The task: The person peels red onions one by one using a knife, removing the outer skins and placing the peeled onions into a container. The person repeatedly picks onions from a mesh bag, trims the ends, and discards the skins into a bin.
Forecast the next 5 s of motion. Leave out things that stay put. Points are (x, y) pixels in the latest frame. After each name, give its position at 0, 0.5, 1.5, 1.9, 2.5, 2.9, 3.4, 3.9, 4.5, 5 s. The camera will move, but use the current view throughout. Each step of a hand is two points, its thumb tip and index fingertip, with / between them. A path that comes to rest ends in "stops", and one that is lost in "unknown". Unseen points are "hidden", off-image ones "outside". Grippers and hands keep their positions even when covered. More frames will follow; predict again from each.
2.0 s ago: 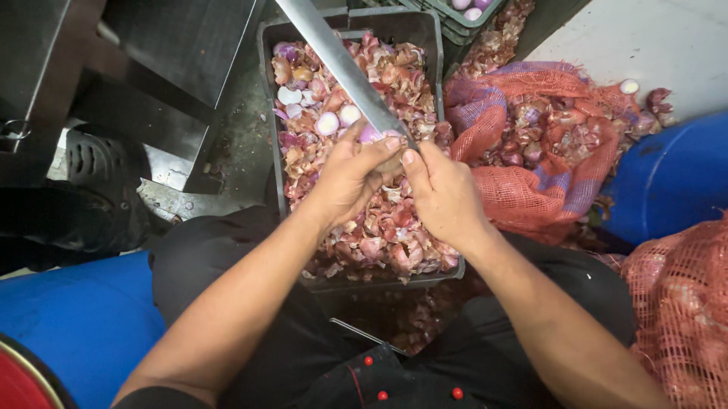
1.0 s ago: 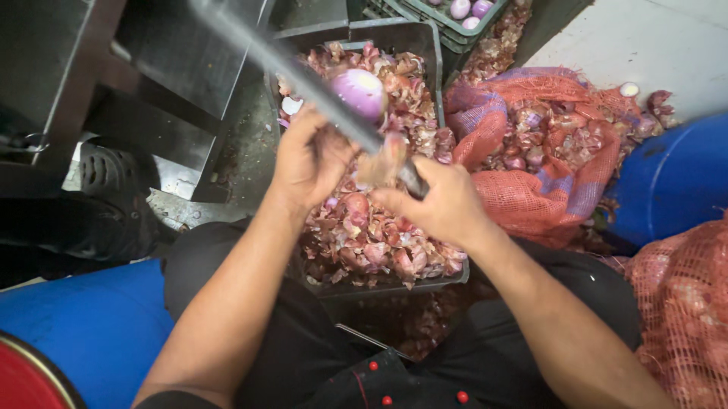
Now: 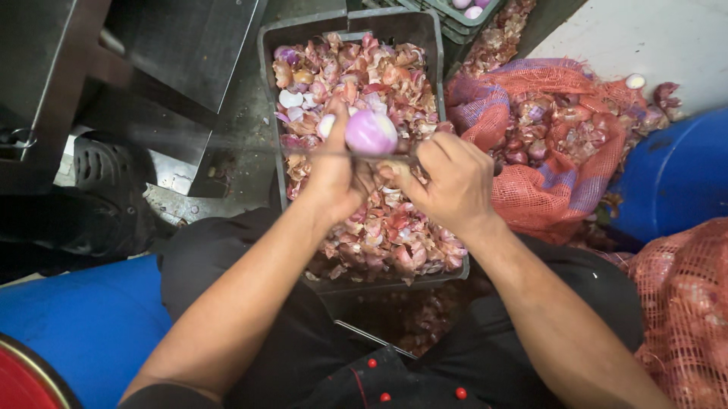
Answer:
long steel knife: (330, 155) (433, 70) (347, 85) (329, 76) (291, 180) (435, 61) (593, 50) (613, 4) (575, 15) (549, 34)
red onion: (371, 133) (356, 106) (356, 144) (374, 154) (350, 114) (338, 97) (419, 16) hidden hidden hidden
left hand: (334, 101)/(380, 121) (324, 90)/(362, 82) (345, 104)/(381, 110) (354, 111)/(389, 121) (316, 87)/(366, 106) (301, 81)/(342, 84) (395, 43)/(411, 52) (493, 165)/(480, 164) (496, 192)/(489, 187) (495, 133)/(496, 119)
right hand: (380, 173)/(423, 164) (419, 155)/(435, 146) (415, 162)/(418, 171) (408, 168)/(410, 173) (397, 190)/(400, 209) (434, 159)/(444, 148) (550, 106)/(576, 90) (592, 71)/(604, 56) (565, 87)/(577, 62) (528, 102)/(543, 78)

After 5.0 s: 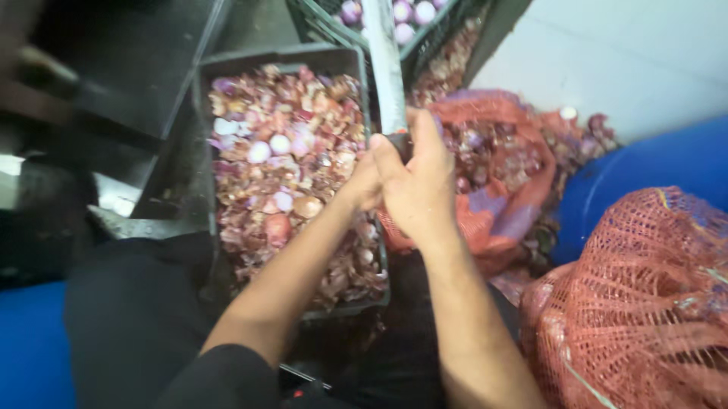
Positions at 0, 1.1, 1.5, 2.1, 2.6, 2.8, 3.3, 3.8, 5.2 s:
long steel knife: (387, 74) (284, 87) (285, 87) (253, 89) (228, 101) (228, 108) (266, 97) (246, 101) (245, 113)
red onion: hidden (273, 154) (239, 131) (275, 156) (271, 159) (273, 162) (283, 164) (213, 115) (251, 175)
left hand: (408, 156)/(411, 142) (279, 179)/(274, 125) (233, 149)/(236, 100) (273, 167)/(282, 127) (269, 159)/(279, 141) (278, 165)/(286, 149) (260, 167)/(290, 137) (233, 146)/(196, 92) (231, 136)/(265, 137)
right hand: (378, 136)/(392, 113) (299, 185)/(315, 152) (311, 161)/(313, 156) (297, 159)/(308, 157) (295, 173)/(306, 175) (281, 181)/(303, 173) (273, 192)/(291, 192) (272, 195)/(296, 210) (288, 177)/(302, 195)

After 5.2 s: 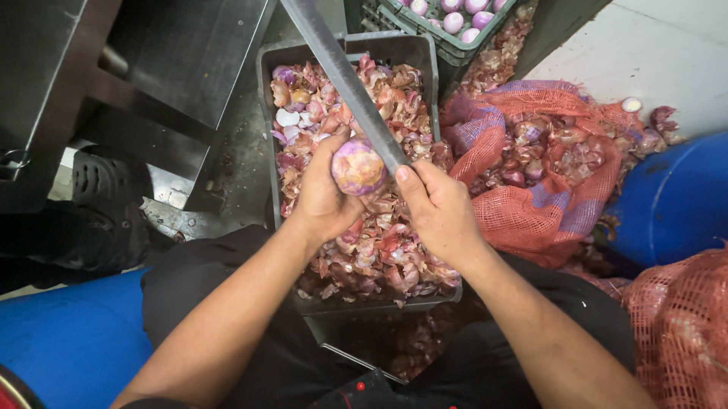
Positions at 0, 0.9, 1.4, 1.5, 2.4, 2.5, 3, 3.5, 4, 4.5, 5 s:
long steel knife: (359, 105) (281, 212) (419, 85) (388, 92) (379, 102) (391, 105) (289, 214) (433, 103) (438, 101) (443, 102) (461, 96)
red onion: (358, 168) (324, 127) (370, 140) (384, 151) (391, 177) (391, 171) (389, 153) (395, 172) (403, 174) (383, 160) (383, 160)
left hand: (340, 128)/(377, 130) (286, 100)/(333, 101) (375, 164)/(373, 109) (386, 179)/(387, 117) (389, 218)/(409, 148) (395, 212)/(409, 142) (383, 178)/(384, 119) (379, 177)/(399, 141) (398, 188)/(397, 143) (394, 176)/(388, 138) (363, 150)/(383, 143)
right hand: (401, 171)/(407, 190) (373, 216)/(366, 229) (437, 164)/(441, 180) (429, 168)/(432, 181) (405, 199)/(424, 179) (407, 199)/(421, 185) (385, 229)/(409, 218) (418, 189)/(430, 147) (427, 191)/(429, 161) (407, 182)/(424, 167) (423, 179)/(437, 165)

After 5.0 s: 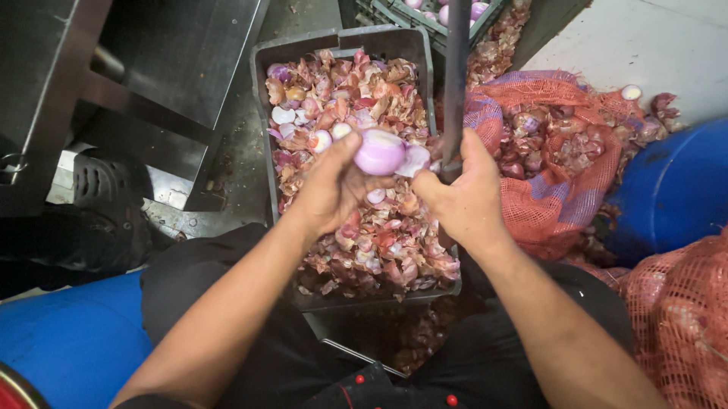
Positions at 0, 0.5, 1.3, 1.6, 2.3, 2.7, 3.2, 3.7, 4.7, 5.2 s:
long steel knife: (455, 85) (427, 80) (456, 87) (471, 81) (569, 55) (581, 47) (596, 38) (404, 50) (371, 77) (356, 81)
red onion: (379, 152) (337, 123) hidden hidden hidden hidden hidden hidden hidden hidden
left hand: (358, 142)/(378, 136) (321, 116)/(352, 129) (318, 151)/(301, 156) (307, 162)/(298, 169) (533, 193)/(535, 190) (505, 199)/(515, 184) (492, 161)/(487, 124) (376, 166)/(366, 121) (378, 156)/(383, 121) (365, 147)/(369, 113)
right hand: (419, 170)/(432, 156) (425, 172)/(438, 155) (458, 146)/(482, 135) (471, 145)/(492, 132) (536, 103)/(578, 56) (563, 85)/(593, 41) (559, 88)/(579, 67) (413, 149)/(425, 134) (413, 152)/(419, 169) (408, 160)/(416, 172)

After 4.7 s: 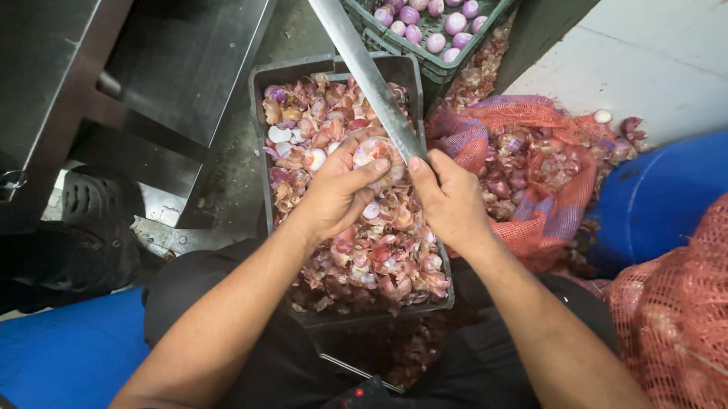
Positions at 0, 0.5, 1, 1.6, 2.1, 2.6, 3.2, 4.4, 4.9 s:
long steel knife: (375, 91) (361, 95) (348, 110) (337, 96) (373, 115) (396, 93) (432, 91) (419, 80) (345, 109)
red onion: (378, 161) (367, 156) (382, 165) (379, 150) (371, 136) (345, 122) (385, 168) (366, 155) (378, 175)
left hand: (382, 164)/(385, 132) (370, 156)/(372, 124) (389, 171)/(385, 144) (381, 150)/(374, 125) (342, 121)/(367, 112) (359, 154)/(330, 74) (386, 201)/(390, 136) (382, 183)/(366, 125) (391, 191)/(394, 144)
right hand: (414, 160)/(420, 177) (410, 168)/(416, 180) (382, 195)/(420, 180) (378, 177)/(398, 183) (389, 181)/(390, 198) (399, 179)/(414, 166) (418, 172)/(431, 159) (427, 167)/(446, 158) (405, 170)/(427, 172)

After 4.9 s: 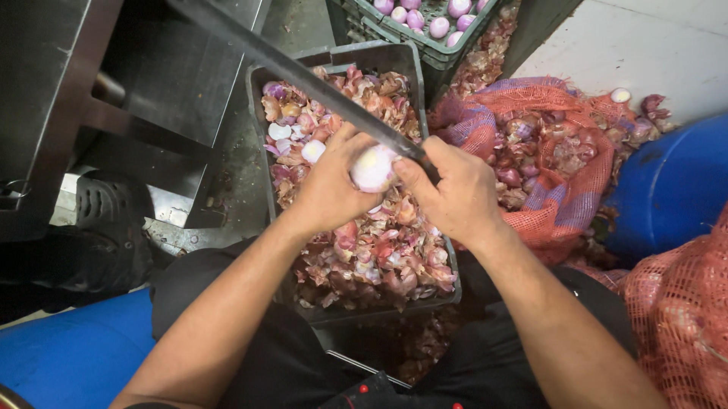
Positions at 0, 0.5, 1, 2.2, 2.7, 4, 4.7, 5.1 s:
long steel knife: (336, 102) (404, 72) (386, 105) (365, 157) (369, 95) (533, 56) (512, 40) (397, 45)
red onion: (374, 168) (363, 163) (374, 158) (343, 132) (311, 97) hidden hidden hidden
red onion: hidden hidden hidden hidden hidden hidden (451, 143) (362, 144)
left hand: (389, 184)/(389, 135) (354, 143)/(372, 130) (346, 119)/(386, 122) (296, 97)/(318, 112) (270, 79)/(324, 84) (485, 201)/(491, 187) (462, 161)/(456, 117) (346, 158)/(365, 110)
right hand: (400, 162)/(424, 164) (427, 156)/(437, 159) (418, 162)/(409, 171) (400, 192)/(397, 167) (433, 156)/(430, 119) (531, 93)/(525, 87) (500, 88)/(501, 79) (427, 133)/(422, 144)

